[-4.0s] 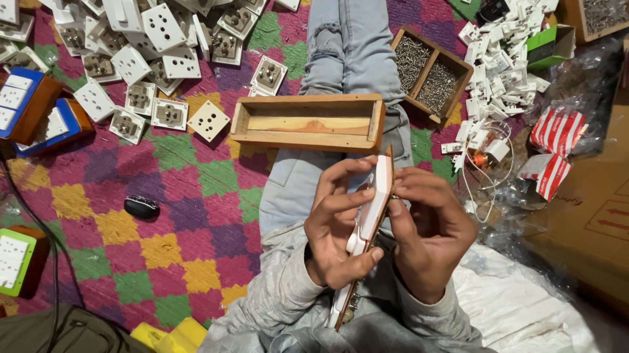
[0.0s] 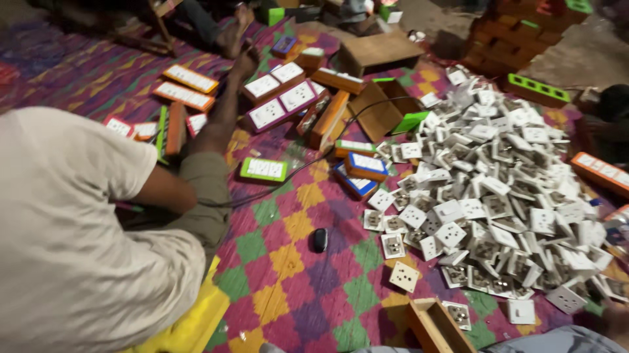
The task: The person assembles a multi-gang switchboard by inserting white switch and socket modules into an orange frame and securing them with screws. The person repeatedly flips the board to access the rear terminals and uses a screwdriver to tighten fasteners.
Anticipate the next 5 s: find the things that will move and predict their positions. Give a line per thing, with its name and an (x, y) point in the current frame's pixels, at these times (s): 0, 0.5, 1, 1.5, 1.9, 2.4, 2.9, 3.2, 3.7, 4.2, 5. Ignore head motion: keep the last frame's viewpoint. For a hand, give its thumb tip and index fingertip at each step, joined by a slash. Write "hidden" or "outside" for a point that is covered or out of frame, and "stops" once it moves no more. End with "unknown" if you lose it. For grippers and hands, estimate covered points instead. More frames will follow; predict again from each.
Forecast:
orange switchboard frame with white modules: hidden hidden outside outside outside outside outside outside outside outside (350, 277)
long open wooden box: (442, 331) (442, 331) (442, 331) (442, 331) outside outside outside hidden hidden hidden (368, 288)
left hand: (287, 28)/(280, 31) (322, 73)/(313, 73) outside (450, 338)/(445, 307) (426, 320)/(414, 320) outside/(425, 337) (414, 342)/outside (419, 347)/outside outside outside (368, 303)/(346, 276)
right hand: (595, 324)/outside (616, 338)/outside outside outside outside outside outside outside outside outside outside

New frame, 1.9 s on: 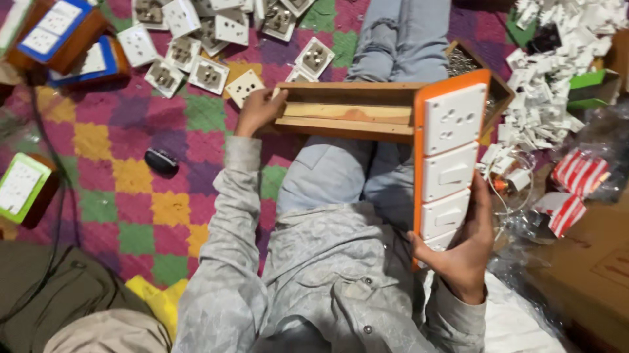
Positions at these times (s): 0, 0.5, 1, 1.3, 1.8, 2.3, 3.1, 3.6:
orange switchboard frame with white modules: (447, 175) (470, 180) (408, 172) (400, 155) (399, 151) (400, 145) (200, 148) (118, 204)
long open wooden box: (359, 111) (380, 145) (398, 137) hidden hidden hidden (220, 135) (126, 183)
left hand: (288, 88)/(285, 97) (298, 128)/(286, 117) (290, 125)/(312, 119) (293, 127)/(315, 118) (353, 156)/(312, 106) (376, 176)/(391, 109) (233, 148)/(200, 149) (144, 187)/(112, 221)
right hand: (409, 234)/(475, 170) (431, 236)/(480, 175) (433, 213)/(430, 138) (422, 191)/(399, 125) (423, 186)/(452, 128) (424, 182)/(487, 127) (408, 168)/(439, 152) unknown

